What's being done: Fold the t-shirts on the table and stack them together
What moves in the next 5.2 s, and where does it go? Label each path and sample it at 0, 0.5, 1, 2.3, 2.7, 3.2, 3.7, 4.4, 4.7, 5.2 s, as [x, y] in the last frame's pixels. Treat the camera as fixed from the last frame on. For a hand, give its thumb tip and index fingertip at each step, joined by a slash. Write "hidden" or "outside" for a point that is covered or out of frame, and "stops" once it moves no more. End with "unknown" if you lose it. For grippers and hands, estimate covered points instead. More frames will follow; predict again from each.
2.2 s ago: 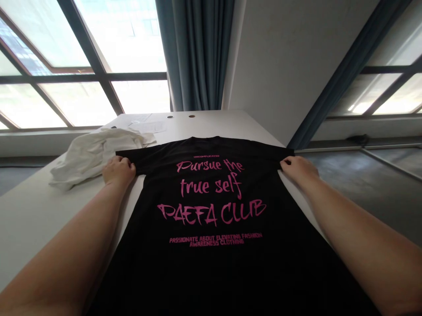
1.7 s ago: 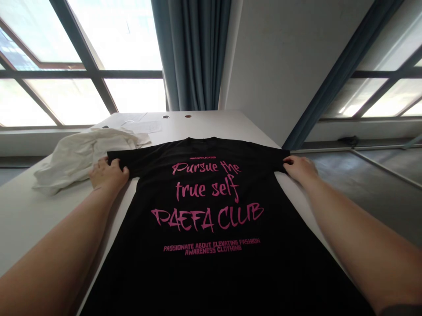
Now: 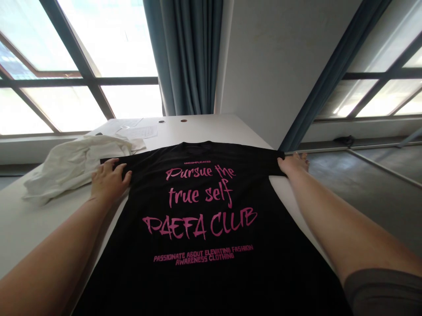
black t-shirt with pink lettering: [202, 225] [202, 227] [202, 226] [202, 225] [200, 221] [203, 213] [217, 202] [223, 210] [225, 216] [235, 232]
left hand: [130, 172]/[127, 165] [137, 175]/[139, 171] [137, 176]/[139, 173] [147, 182]/[151, 176] [152, 190]/[156, 180] [175, 195]/[179, 180] [191, 182]/[193, 170] outside outside outside
right hand: [279, 157]/[282, 157] [279, 152]/[286, 144] [282, 154]/[276, 149] [255, 162]/[258, 157] [253, 165]/[257, 165] [255, 160]/[255, 156] [263, 154]/[266, 152] [328, 300]/[303, 270] outside/[362, 309] outside

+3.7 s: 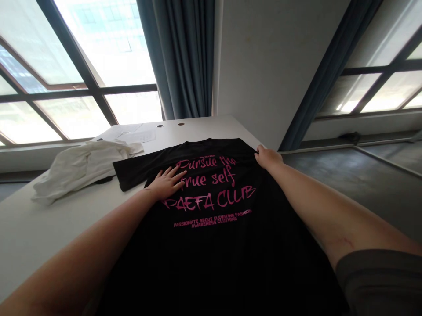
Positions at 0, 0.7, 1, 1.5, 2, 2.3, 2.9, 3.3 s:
black t-shirt with pink lettering: [210, 201] [208, 206] [208, 211] [213, 224] [215, 209] [211, 210] [216, 212] [216, 211]
left hand: [184, 182]/[186, 171] outside outside outside [144, 186]/[143, 176] [130, 178]/[129, 176] [122, 166]/[122, 159] [127, 159]/[123, 147]
right hand: [255, 153]/[258, 151] [305, 290]/[284, 263] [373, 311]/[339, 299] [365, 307]/outside [199, 193]/[197, 178] [171, 166]/[172, 160] [166, 161]/[172, 153] [164, 160]/[171, 152]

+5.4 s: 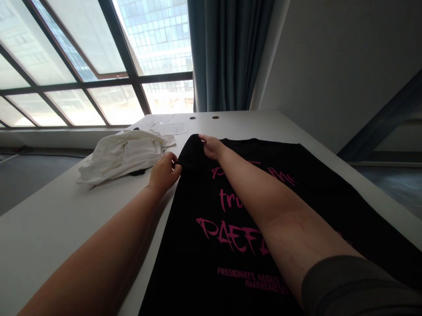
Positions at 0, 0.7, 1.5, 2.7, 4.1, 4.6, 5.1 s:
black t-shirt with pink lettering: [257, 237] [260, 239] [260, 240] [269, 239] [268, 248] [246, 241] [249, 244]
left hand: [176, 166]/[178, 164] [193, 175]/[194, 167] [198, 187]/[196, 172] [190, 241]/[196, 213] [168, 264]/[172, 250] outside outside
right hand: [197, 137]/[193, 140] [209, 146]/[207, 139] [192, 160]/[191, 150] [262, 203]/[255, 185] [271, 208]/[263, 200] [180, 165]/[185, 157] [195, 157]/[192, 155]

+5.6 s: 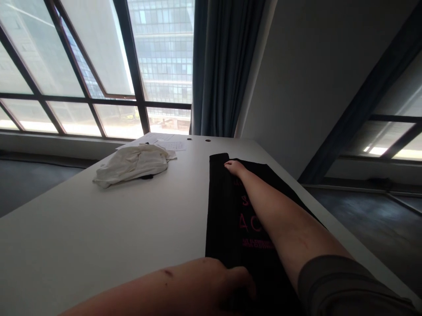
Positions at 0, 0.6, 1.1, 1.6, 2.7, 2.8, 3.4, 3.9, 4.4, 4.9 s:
black t-shirt with pink lettering: [251, 225] [252, 226] [254, 225] [254, 225] [236, 215] [233, 214] [219, 211] [228, 211] stops
left hand: outside/[252, 303] [211, 233]/[210, 222] [208, 254]/[210, 240] outside [192, 253]/[197, 245] [181, 245]/[188, 239] [201, 267]/[194, 258] [207, 291]/[211, 282] [207, 239]/[200, 227] [207, 231]/[206, 222]
right hand: [225, 167]/[223, 166] [226, 174]/[226, 170] [224, 176]/[228, 170] [227, 181]/[226, 177] unknown

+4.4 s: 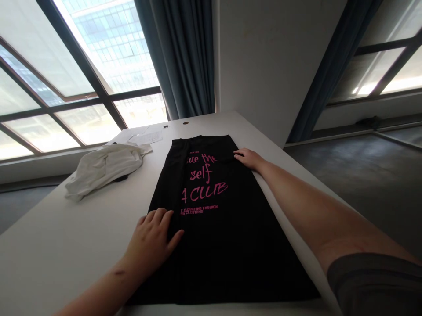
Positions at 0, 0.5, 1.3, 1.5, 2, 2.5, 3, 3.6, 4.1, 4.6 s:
black t-shirt with pink lettering: [203, 193] [205, 193] [205, 193] [206, 192] [204, 193] [200, 195] [197, 204] [203, 198] [200, 198] [204, 194]
left hand: [180, 227]/[175, 215] [179, 219]/[181, 209] [146, 298]/[157, 273] [126, 296]/[139, 287] [145, 301]/[153, 285] [119, 265]/[124, 266] [151, 306]/[165, 299] [125, 293]/[124, 287] [125, 313]/outside [164, 260]/[170, 230]
right hand: [235, 156]/[233, 153] [235, 158]/[233, 154] [235, 159]/[233, 154] [236, 159]/[233, 154] [236, 159]/[233, 154] [208, 172]/[204, 172] [164, 219]/[154, 226] [166, 218]/[157, 228] [181, 241]/[167, 247] [191, 220]/[177, 207]

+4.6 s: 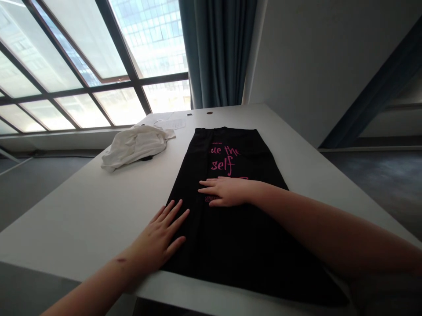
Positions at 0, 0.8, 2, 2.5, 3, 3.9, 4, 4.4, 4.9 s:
black t-shirt with pink lettering: [226, 184] [224, 186] [227, 185] [230, 184] [213, 183] [209, 185] [209, 185] [201, 183] [202, 184]
left hand: [183, 235]/[190, 211] [210, 150]/[205, 145] [277, 215]/[286, 213] [296, 230]/[292, 231] [213, 226]/[217, 232] [207, 258]/[204, 256] [208, 261]/[203, 260] [195, 216]/[198, 217] [178, 238]/[194, 227]
right hand: [210, 206]/[197, 192] [261, 145]/[258, 145] [265, 125]/[252, 128] [264, 124]/[250, 129] [220, 132]/[219, 134] [220, 160]/[217, 154] [222, 166]/[216, 160] [254, 217]/[226, 197] [232, 247]/[208, 240]

